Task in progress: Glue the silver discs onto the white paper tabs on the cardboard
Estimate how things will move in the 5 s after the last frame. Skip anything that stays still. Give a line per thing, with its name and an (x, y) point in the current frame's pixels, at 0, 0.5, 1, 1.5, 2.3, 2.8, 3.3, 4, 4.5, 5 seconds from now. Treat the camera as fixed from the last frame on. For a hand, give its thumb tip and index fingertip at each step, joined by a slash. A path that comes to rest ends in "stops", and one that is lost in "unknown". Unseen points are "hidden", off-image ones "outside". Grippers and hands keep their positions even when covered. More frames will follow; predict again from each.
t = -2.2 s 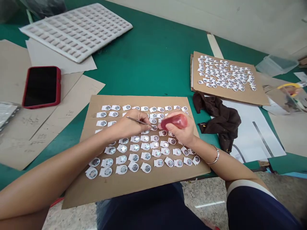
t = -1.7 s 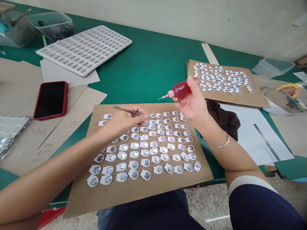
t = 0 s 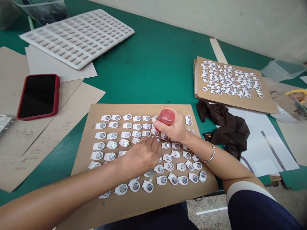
metal tweezers: (153, 164) (153, 165) (153, 164) (153, 165) (153, 164) (153, 164) (152, 164) (151, 163) (147, 152) (143, 140)
left hand: (151, 149)/(155, 151) (152, 149)/(155, 151) (152, 149)/(155, 151) (152, 149)/(155, 151) (151, 147)/(154, 151) (151, 148)/(154, 152) (151, 147)/(155, 152) (150, 147)/(154, 150) (150, 144)/(154, 147) (149, 139)/(154, 142)

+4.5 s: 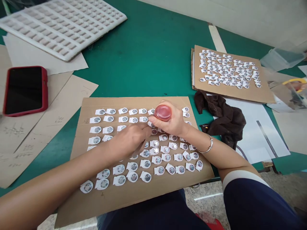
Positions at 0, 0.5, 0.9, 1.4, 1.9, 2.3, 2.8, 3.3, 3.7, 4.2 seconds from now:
red glue squeeze bottle: (163, 114) (164, 112) (166, 112) (164, 113) (164, 113) (163, 114) (178, 94) (178, 85) (174, 91) (172, 93)
metal tweezers: (143, 144) (139, 133) (138, 134) (137, 134) (136, 134) (136, 131) (134, 127) (133, 123) (135, 125) (140, 131)
left hand: (146, 137)/(150, 139) (145, 131)/(150, 134) (145, 132)/(149, 135) (145, 133)/(149, 135) (147, 132)/(150, 134) (147, 130)/(149, 132) (148, 129)/(149, 130) (147, 120)/(148, 120) (147, 123)/(149, 122) (149, 126)/(151, 129)
right hand: (149, 120)/(157, 114) (151, 117)/(159, 113) (153, 116)/(160, 112) (152, 117)/(159, 113) (150, 119)/(158, 114) (150, 119)/(157, 113) (179, 85)/(174, 94) (182, 69)/(171, 80) (171, 80)/(172, 91) (164, 87)/(168, 93)

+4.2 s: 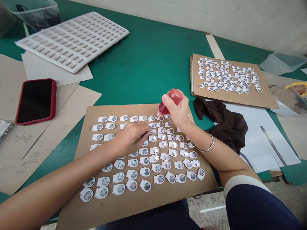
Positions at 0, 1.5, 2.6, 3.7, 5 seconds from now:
red glue squeeze bottle: (170, 102) (159, 110) (160, 110) (162, 108) (161, 113)
metal tweezers: (140, 138) (150, 155) (150, 153) (140, 133) (140, 132)
left hand: (149, 133)/(151, 137) (147, 141)/(151, 144) (146, 141)/(151, 145) (149, 130)/(151, 133) (149, 130)/(150, 135)
right hand: (162, 97)/(167, 102) (147, 116)/(155, 111) (147, 114)/(155, 109) (149, 112)/(157, 108) (149, 119)/(157, 112)

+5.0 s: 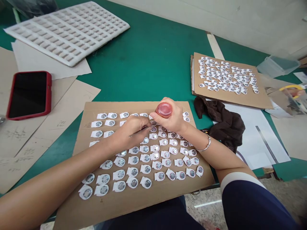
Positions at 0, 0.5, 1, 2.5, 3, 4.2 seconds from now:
metal tweezers: (141, 130) (141, 130) (141, 130) (140, 129) (140, 127) (139, 124)
left hand: (151, 128)/(151, 132) (151, 127)/(151, 132) (149, 127)/(151, 132) (149, 127)/(150, 131) (149, 126)/(151, 129) (151, 125)/(151, 126)

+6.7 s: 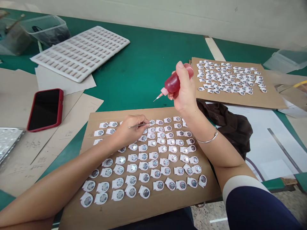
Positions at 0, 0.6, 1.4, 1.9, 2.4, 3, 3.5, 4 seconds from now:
red glue squeeze bottle: (177, 79) (177, 80) (172, 84) (171, 88) (174, 88) (204, 68) (225, 58) (218, 62)
metal tweezers: (140, 125) (144, 125) (137, 124) (137, 121) (123, 110) (153, 112) (153, 114) (113, 89)
left hand: (149, 126)/(150, 126) (150, 126)/(151, 130) (148, 125)/(148, 127) (145, 126)/(146, 127) (133, 114)/(134, 115) (152, 120)/(147, 122) (153, 125)/(150, 123) (117, 100)/(121, 98)
right hand: (181, 66)/(173, 79) (180, 66)/(174, 83) (180, 68)/(171, 80) (174, 72)/(168, 86) (176, 72)/(170, 86) (214, 47)/(204, 66) (250, 32)/(228, 53) (233, 40)/(218, 59)

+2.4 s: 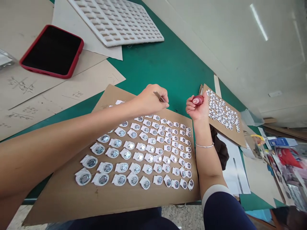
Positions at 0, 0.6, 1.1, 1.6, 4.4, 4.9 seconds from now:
red glue squeeze bottle: (198, 100) (227, 97) (242, 98) (237, 99) hidden (274, 105)
metal tweezers: (160, 98) (175, 111) (171, 113) (160, 75) (177, 109) (174, 113)
left hand: (168, 105)/(168, 106) (172, 117)/(166, 118) (167, 122)/(165, 119) (159, 86)/(159, 86) (180, 117)/(174, 123) (171, 121)/(169, 119)
right hand: (207, 90)/(195, 97) (241, 88)/(230, 96) (264, 91)/(248, 96) (253, 90)/(240, 97) unknown

